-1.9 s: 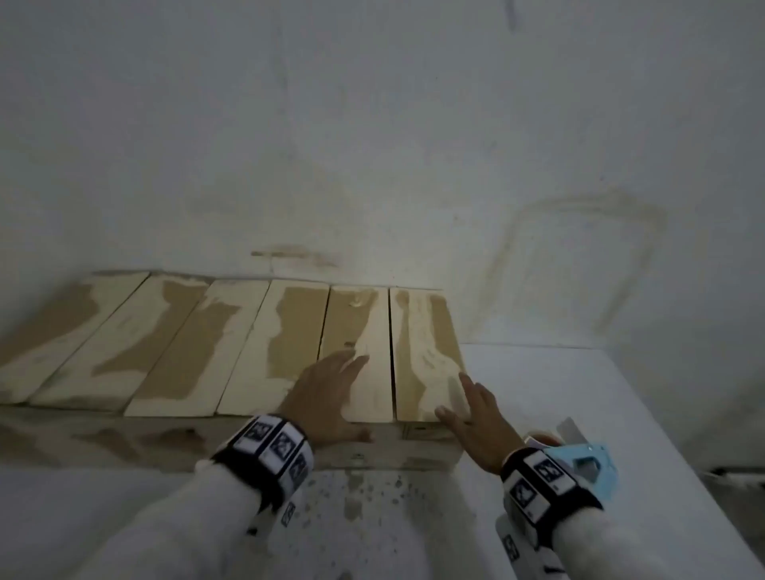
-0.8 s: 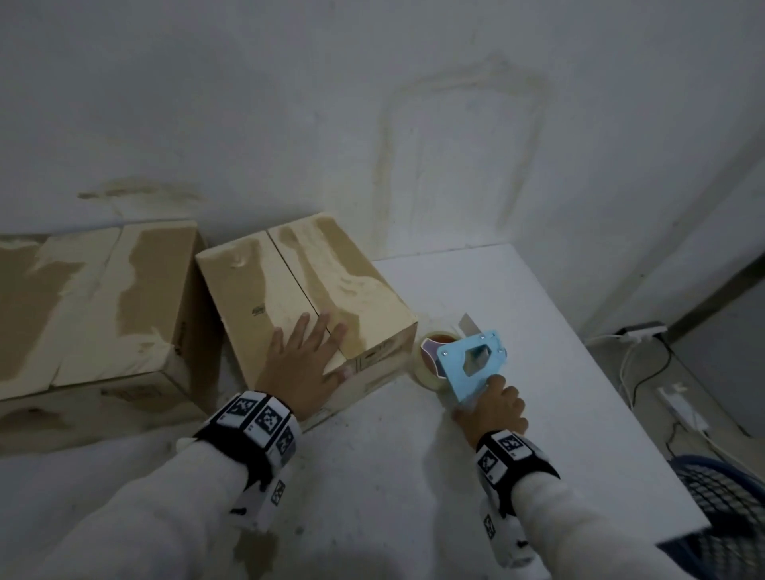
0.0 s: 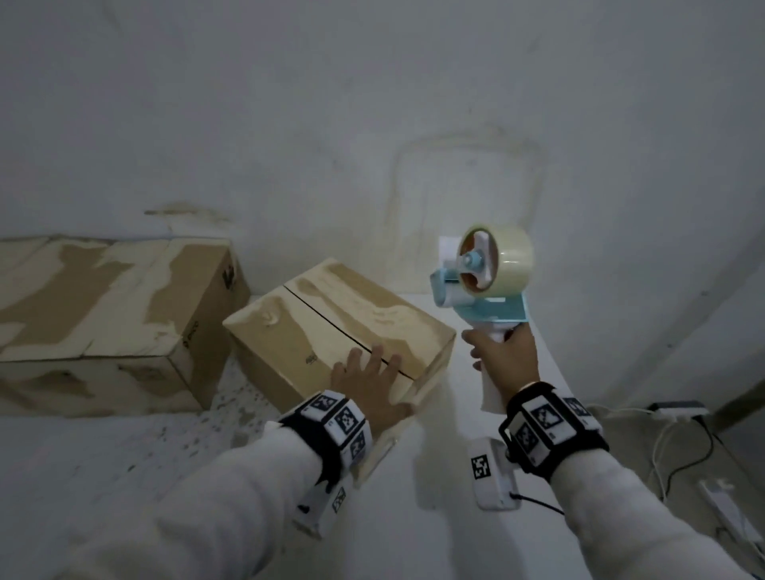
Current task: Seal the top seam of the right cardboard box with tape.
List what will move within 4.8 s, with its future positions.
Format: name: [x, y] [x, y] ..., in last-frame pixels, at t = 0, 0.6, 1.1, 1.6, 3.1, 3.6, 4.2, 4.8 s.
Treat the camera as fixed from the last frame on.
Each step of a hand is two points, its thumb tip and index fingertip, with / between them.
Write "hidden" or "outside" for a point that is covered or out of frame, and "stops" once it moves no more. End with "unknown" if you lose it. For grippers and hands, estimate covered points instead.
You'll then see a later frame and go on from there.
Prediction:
small cardboard box: [339, 347] [368, 390] [368, 390] [368, 390] [368, 390] [355, 376] [326, 353] [328, 346]
blue tape dispenser with tape roll: [484, 281] [372, 252] [334, 248] [323, 258] [292, 261] [371, 313] [391, 330] [384, 318]
left hand: [409, 396]/[395, 358] [320, 247]/[350, 288] [313, 279]/[318, 281] [275, 267]/[274, 261] [290, 298]/[296, 297] [289, 295]/[296, 284] [394, 409]/[334, 337] [397, 401]/[345, 332]
right hand: [463, 331]/[481, 320] [381, 313]/[397, 305] [353, 309]/[368, 296] [345, 319]/[354, 298] [324, 309]/[325, 293] [383, 370]/[399, 356] [394, 386]/[400, 372] [390, 367]/[401, 362]

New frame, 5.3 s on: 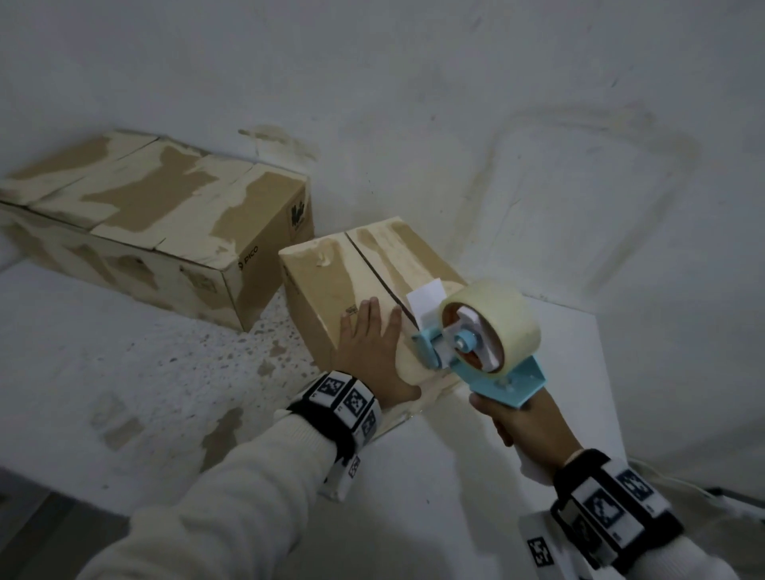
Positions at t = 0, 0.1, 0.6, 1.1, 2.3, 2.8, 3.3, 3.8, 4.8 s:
blue tape dispenser with tape roll: [478, 343] [482, 338] [489, 332] [483, 328] [489, 327] [491, 302] [493, 326] [490, 313] [509, 353]
left hand: [421, 386]/[395, 303] [420, 387]/[406, 304] [422, 388]/[420, 300] [426, 369]/[409, 314] [428, 363]/[428, 305] [428, 364]/[419, 295] [430, 360]/[435, 311] [432, 353]/[429, 302] [435, 354]/[447, 313]
right hand: [474, 399]/[485, 398] [475, 395]/[489, 395] [484, 389]/[489, 376] [466, 385]/[477, 375] [480, 395]/[486, 373] [489, 370]/[482, 347] [492, 395]/[480, 379] [496, 388]/[495, 390] [517, 419]/[529, 423]

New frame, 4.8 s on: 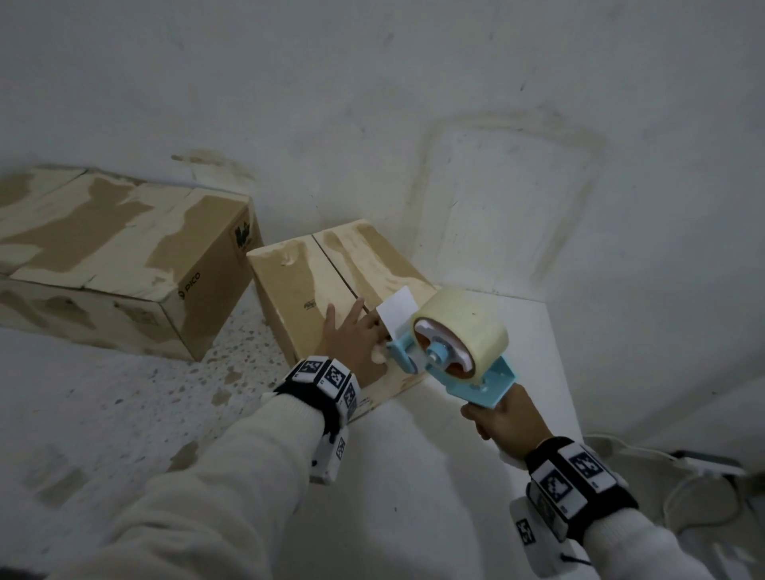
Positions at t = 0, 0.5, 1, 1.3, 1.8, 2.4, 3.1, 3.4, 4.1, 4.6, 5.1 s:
blue tape dispenser with tape roll: [452, 349] [460, 370] [458, 378] [461, 383] [466, 395] [445, 393] [480, 349] [465, 309] [363, 262] [339, 287] [352, 304]
left hand: [386, 359]/[395, 317] [391, 357]/[400, 313] [398, 353]/[403, 311] [395, 348]/[402, 310] [400, 363]/[401, 312] [397, 345]/[402, 308] [404, 355]/[401, 308] [347, 393]/[371, 345] [286, 231]/[322, 272] [280, 285]/[283, 286] [222, 300]/[228, 310]
right hand: [465, 413]/[475, 416] [465, 439]/[474, 442] [459, 444]/[469, 445] [462, 449]/[474, 454] [467, 465]/[469, 471] [436, 453]/[450, 455] [452, 414]/[464, 429] [437, 386]/[448, 396] [364, 341]/[376, 340] [345, 348]/[353, 344] [354, 356]/[355, 328]

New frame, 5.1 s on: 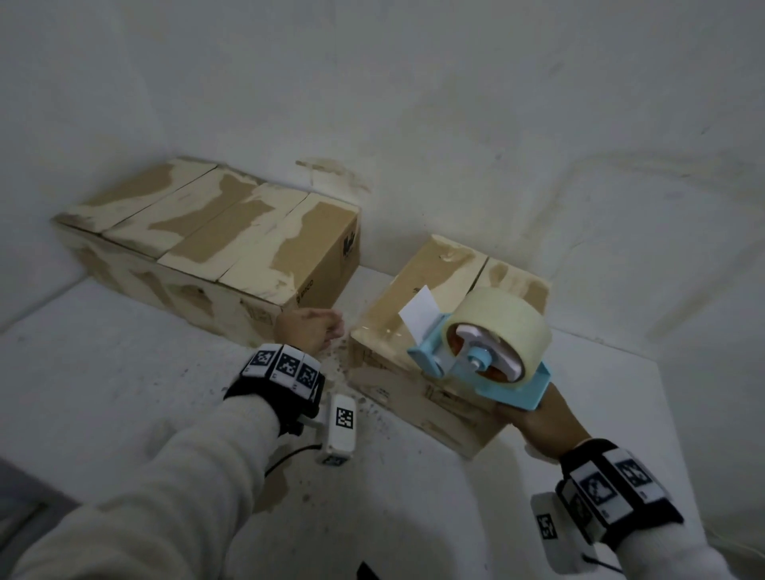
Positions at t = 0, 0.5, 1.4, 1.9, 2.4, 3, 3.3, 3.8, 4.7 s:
blue tape dispenser with tape roll: [486, 349] [478, 360] [445, 346] [537, 413] [529, 421] [552, 449] [537, 438] [536, 440] [594, 419]
left hand: [337, 315]/[340, 324] [343, 331]/[345, 341] [382, 337]/[360, 301] [422, 357]/[359, 301] [451, 388]/[437, 339] [470, 407]/[441, 339] [472, 408]/[450, 357] [465, 407]/[447, 355] [477, 414]/[453, 358]
right hand: [487, 407]/[485, 374] [474, 410]/[477, 375] [466, 407]/[461, 388] [558, 487]/[565, 476] [549, 489]/[559, 486] [578, 518]/[595, 522] [555, 510]/[569, 512] [543, 515]/[555, 517] [570, 506]/[586, 509]

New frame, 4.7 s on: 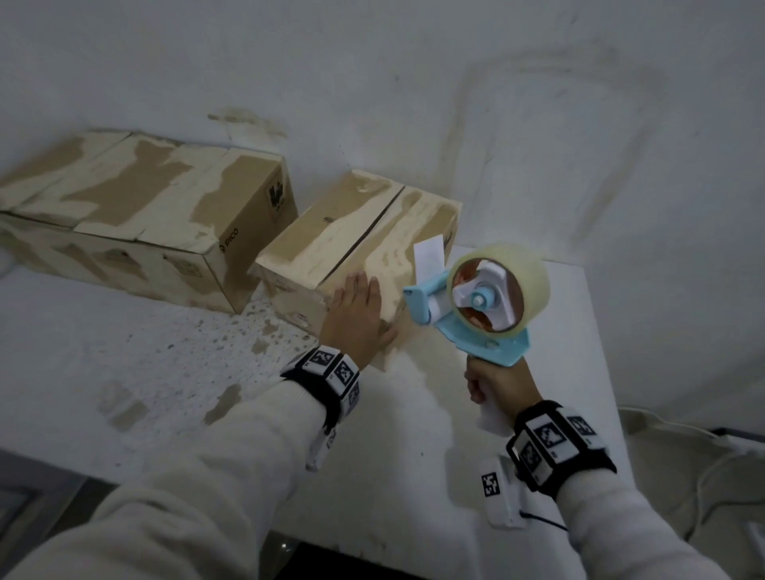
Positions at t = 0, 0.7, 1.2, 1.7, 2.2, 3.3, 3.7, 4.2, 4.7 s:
small cardboard box: [359, 257] [358, 287] [354, 282] [351, 288] stops
blue tape dispenser with tape roll: [484, 301] [473, 245] [460, 217] [476, 197] [487, 212] [477, 241] [478, 247] [472, 250] [497, 268]
left hand: [395, 322]/[371, 277] [353, 351]/[341, 280] [352, 333]/[341, 260] [355, 249]/[347, 220] [424, 213]/[428, 221] [418, 195]/[416, 191] [415, 201]/[407, 206] [435, 224]/[428, 204] [439, 235]/[427, 204]
right hand: [469, 378]/[480, 377] [445, 312]/[450, 312] [428, 283]/[428, 283] [434, 255]/[439, 249] [446, 269]/[459, 265] [447, 274]/[462, 270] [447, 278]/[463, 275] [446, 285]/[463, 278] [475, 328]/[481, 327]

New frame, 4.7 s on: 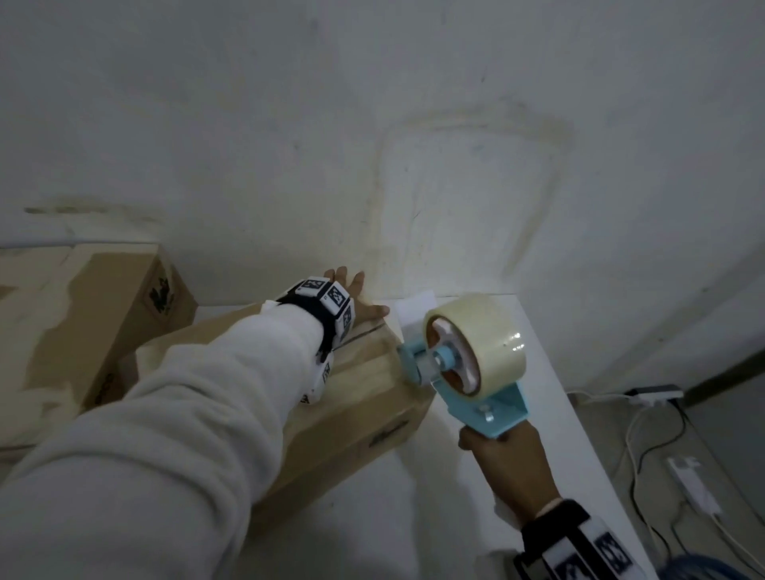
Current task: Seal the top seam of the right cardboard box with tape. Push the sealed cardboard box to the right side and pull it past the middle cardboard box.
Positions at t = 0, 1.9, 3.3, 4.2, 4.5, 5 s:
small cardboard box: [293, 401] [280, 388] [287, 374] [298, 366] [319, 355] [324, 364]
blue tape dispenser with tape roll: [466, 359] [508, 408] [485, 403] [434, 528] [412, 524] [408, 527]
left hand: [382, 311]/[357, 273] [401, 384]/[399, 325] [413, 374]/[402, 322] [427, 386]/[415, 327] [439, 404]/[432, 334] [381, 385]/[347, 327]
right hand: [462, 441]/[468, 438] [513, 506]/[518, 509] [469, 492]/[479, 491] [478, 553]/[466, 505] [469, 570]/[447, 508] [460, 429]/[449, 410]

